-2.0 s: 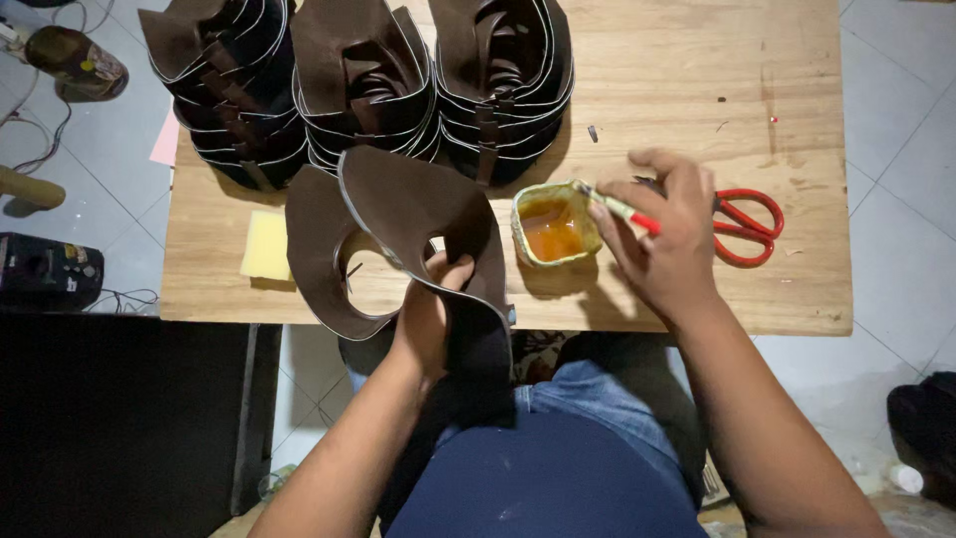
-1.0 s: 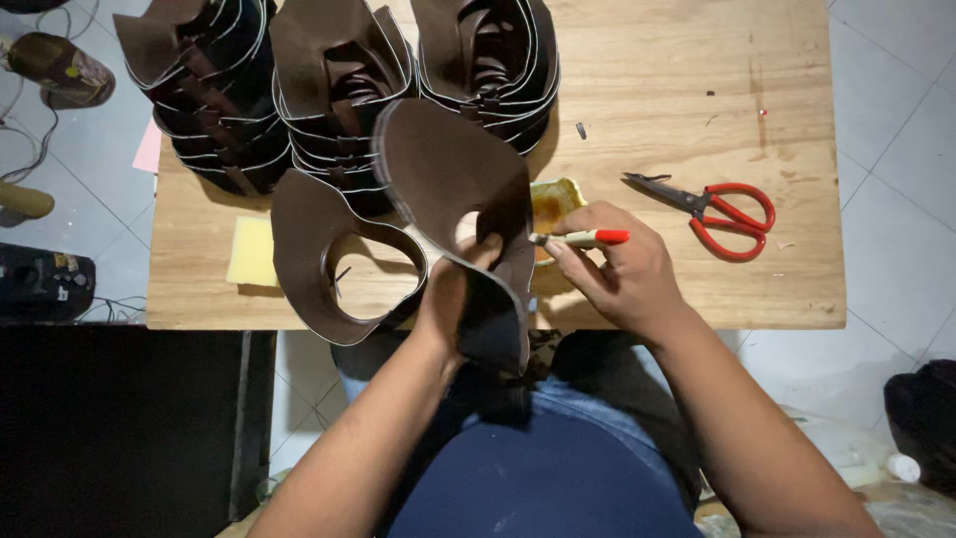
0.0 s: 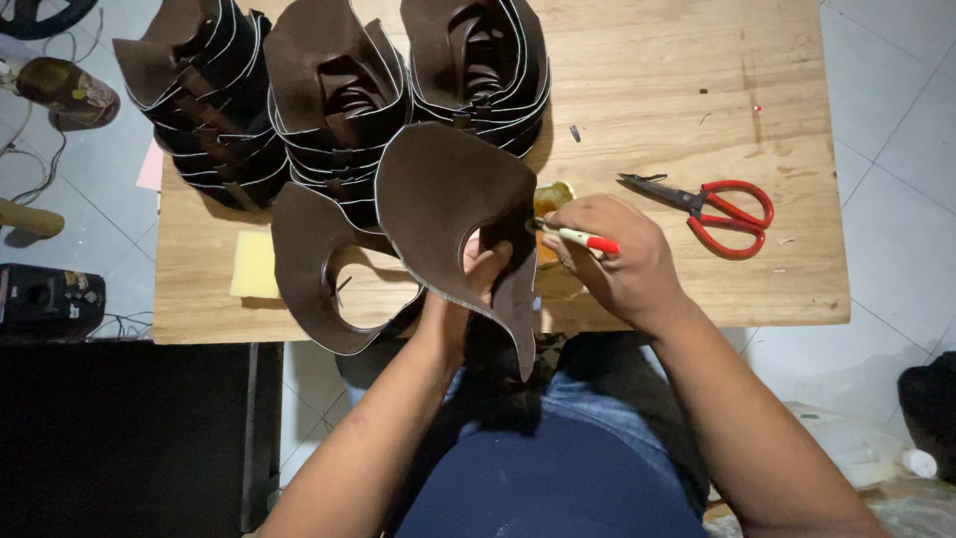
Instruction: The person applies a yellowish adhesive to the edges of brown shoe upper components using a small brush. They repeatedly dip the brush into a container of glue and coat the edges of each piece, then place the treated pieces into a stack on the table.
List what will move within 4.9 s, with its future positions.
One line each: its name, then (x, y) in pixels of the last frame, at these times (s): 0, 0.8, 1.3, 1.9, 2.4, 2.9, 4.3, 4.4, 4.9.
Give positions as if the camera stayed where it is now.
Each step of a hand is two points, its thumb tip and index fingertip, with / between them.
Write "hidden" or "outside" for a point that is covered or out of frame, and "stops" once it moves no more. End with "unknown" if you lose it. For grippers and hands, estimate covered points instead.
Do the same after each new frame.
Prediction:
brown and black shoe upper: (460, 212) (504, 270) (506, 265) (455, 315) (435, 250) (454, 290) (440, 340) (443, 344) (420, 330)
small brush with red-tipped handle: (574, 236) (593, 233) (581, 242) (604, 229) (616, 246) (585, 251) (593, 277) (598, 281) (572, 213)
left hand: (505, 249)/(521, 239) (501, 244)/(509, 245) (507, 247)/(512, 240) (511, 263)/(515, 230) (501, 259)/(504, 232) (513, 263)/(524, 244) (496, 306)/(486, 251) (510, 286)/(487, 228) (501, 281)/(520, 268)
right hand: (548, 240)/(557, 222) (559, 240)/(566, 229) (556, 255)/(557, 240) (573, 236)/(576, 219) (583, 256)/(582, 241) (554, 262)/(557, 249) (560, 284)/(560, 270) (562, 293)/(562, 274) (563, 230)/(571, 196)

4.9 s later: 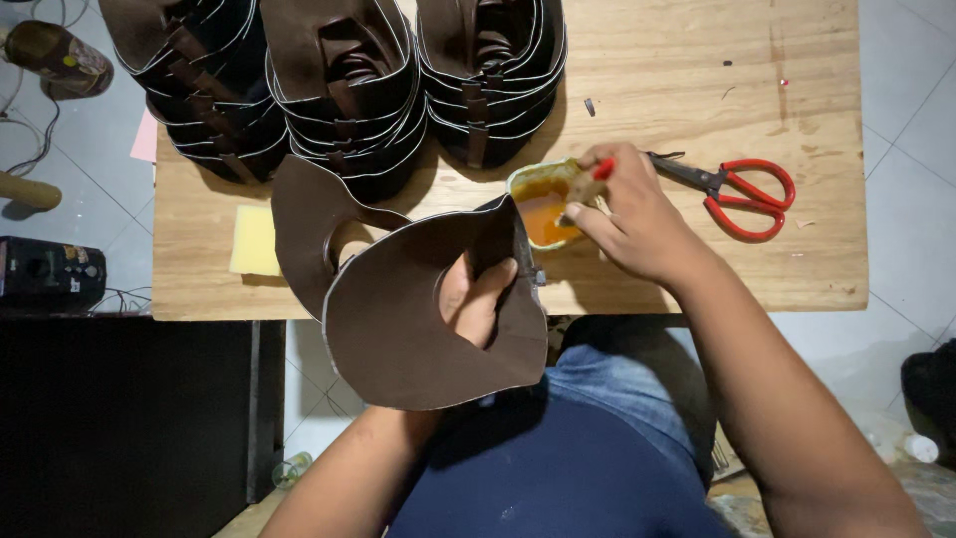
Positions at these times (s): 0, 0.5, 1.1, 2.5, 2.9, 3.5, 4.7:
brown and black shoe upper: (426, 311) (431, 316) (426, 327) (509, 311) (435, 321) (543, 289) (493, 321)
small brush with red-tipped handle: (584, 191) (564, 186) (630, 137) (597, 268) (608, 269) (604, 277) (611, 281)
left hand: (510, 261)/(529, 249) (510, 260)/(527, 246) (503, 282)/(487, 238) (514, 251)/(502, 226) (508, 259)/(490, 214) (513, 255)/(501, 225) (508, 267)/(490, 221)
right hand: (574, 209)/(583, 174) (556, 211)/(546, 191) (621, 140)/(607, 125) (569, 288)/(563, 273) (574, 278)/(574, 264) (570, 288)/(561, 257) (573, 287)/(575, 277)

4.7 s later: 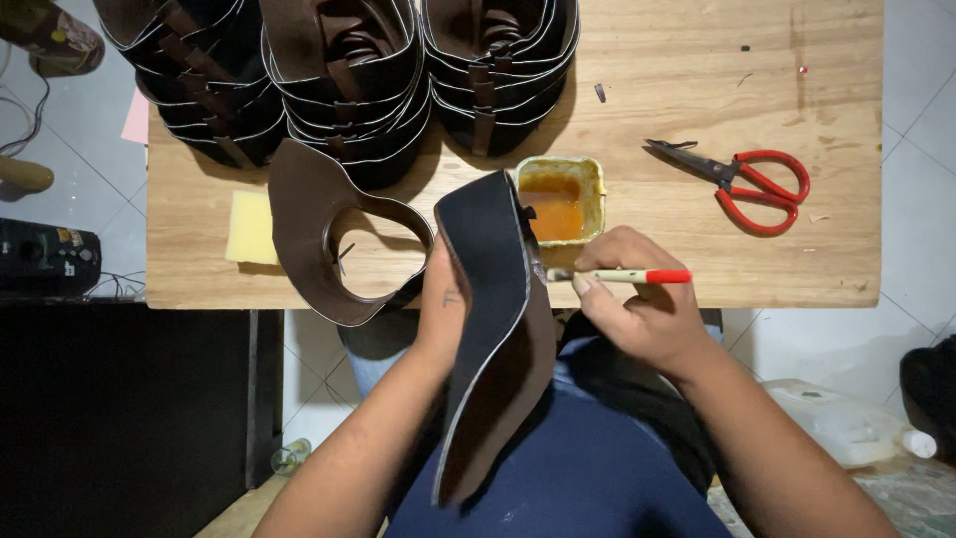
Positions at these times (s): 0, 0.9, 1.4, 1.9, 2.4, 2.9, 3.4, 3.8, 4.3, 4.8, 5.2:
brown and black shoe upper: (496, 314) (499, 331) (492, 355) (499, 339) (501, 342) (484, 317) (490, 320) (475, 298) (489, 291) (494, 282) (491, 273)
small brush with red-tipped handle: (618, 275) (611, 268) (625, 260) (627, 263) (621, 276) (627, 290) (611, 217) (604, 184) (624, 228) (617, 204) (608, 219)
left hand: (512, 259)/(495, 211) (515, 257)/(510, 248) (531, 315)/(523, 303) (521, 278)/(525, 251) (522, 292)/(525, 247) (516, 293)/(521, 273) (524, 315)/(523, 293) (488, 307)/(497, 275) (519, 282)/(507, 280) (529, 282)/(532, 267) (517, 269)/(516, 258)
right hand: (579, 281)/(581, 270) (584, 282)/(581, 266) (588, 272)/(590, 257) (586, 269)/(587, 252) (586, 292)/(587, 282) (585, 295)/(587, 282) (584, 230)/(582, 212) (577, 194)/(587, 178) (595, 243)/(592, 233) (583, 216)/(582, 201) (584, 238)/(582, 228)

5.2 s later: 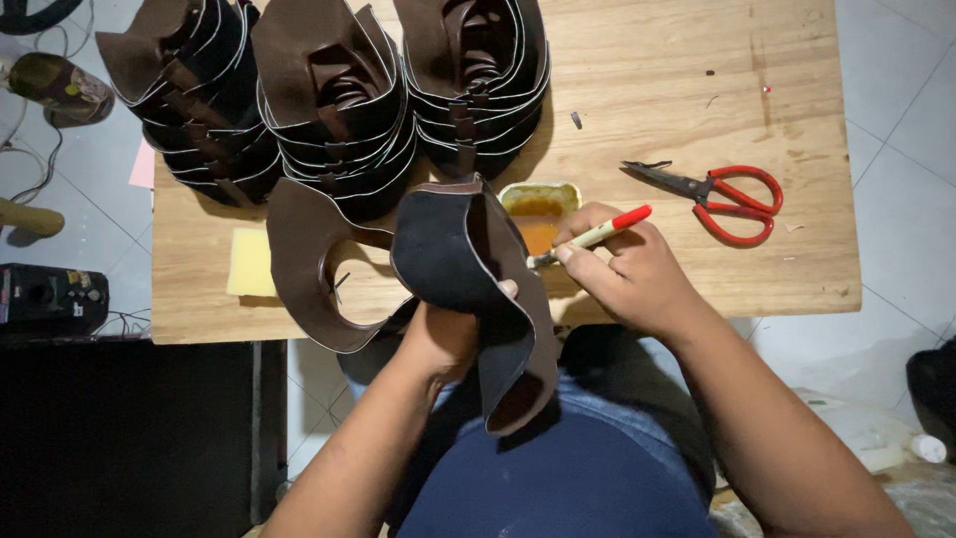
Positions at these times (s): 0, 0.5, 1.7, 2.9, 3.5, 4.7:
brown and black shoe upper: (482, 294) (481, 243) (460, 226) (460, 258) (458, 257) (467, 301)
small brush with red-tipped handle: (590, 238) (614, 222) (620, 234) (637, 237) (620, 246) (633, 225)
left hand: (508, 289)/(507, 279) (513, 241)/(509, 207) (507, 220)/(517, 208) (507, 276)/(528, 293) (506, 264)/(524, 278) (476, 251)/(498, 256)
right hand: (568, 256)/(566, 247) (587, 235)/(583, 225) (588, 240)/(582, 224) (606, 247)/(601, 230) (594, 254)/(587, 239) (607, 238)/(602, 229)

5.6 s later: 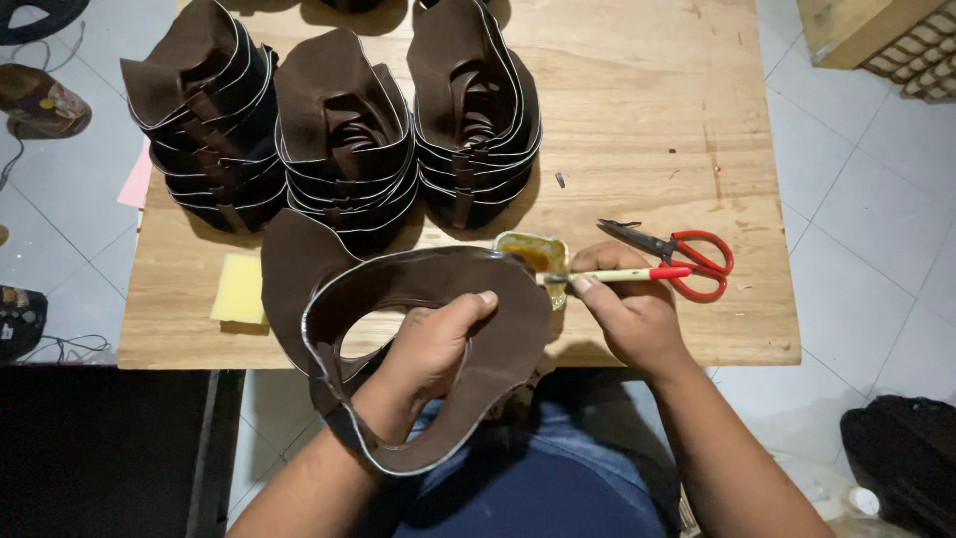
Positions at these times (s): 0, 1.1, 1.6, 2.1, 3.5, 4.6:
brown and black shoe upper: (478, 347) (483, 361) (488, 356) (488, 365) (491, 339) (467, 323)
small brush with red-tipped handle: (612, 275) (617, 256) (610, 278) (598, 267) (600, 299) (612, 272)
left hand: (487, 295)/(508, 304) (501, 296)/(509, 260) (487, 300)/(511, 332) (489, 309)/(513, 325) (495, 310)/(505, 298) (500, 340)/(499, 351)
right hand: (582, 283)/(578, 272) (586, 260)/(583, 246) (580, 280)/(579, 270) (574, 270)/(573, 253) (566, 299)/(566, 286) (587, 275)/(578, 275)

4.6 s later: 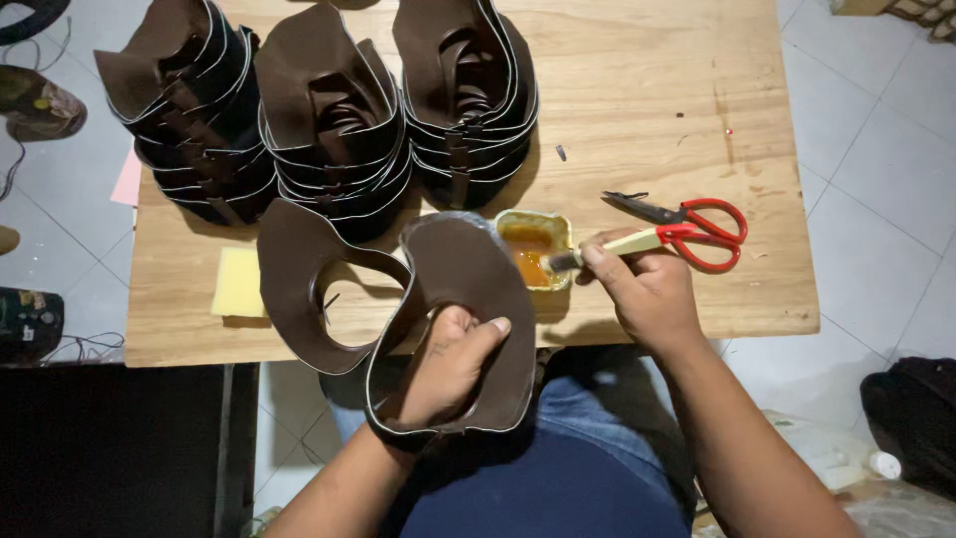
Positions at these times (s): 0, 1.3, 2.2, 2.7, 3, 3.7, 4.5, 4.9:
brown and black shoe upper: (471, 306) (484, 279) (483, 285) (485, 275) (485, 280) (474, 260) (481, 261) (471, 252)
small brush with red-tipped handle: (618, 247) (606, 264) (604, 269) (602, 273) (601, 266) (599, 278) (598, 269) (605, 264)
left hand: (505, 323)/(504, 334) (523, 302)/(505, 330) (514, 306)/(489, 307) (511, 292)/(487, 312) (514, 300)/(495, 311) (503, 267)/(505, 286) (512, 277)/(487, 298) (500, 268)/(487, 266)
right hand: (592, 251)/(583, 251) (579, 268)/(578, 255) (578, 278)/(573, 270) (576, 279)/(572, 267) (575, 276)/(568, 260) (576, 278)/(571, 265) (568, 276)/(565, 259) (582, 266)/(578, 253)

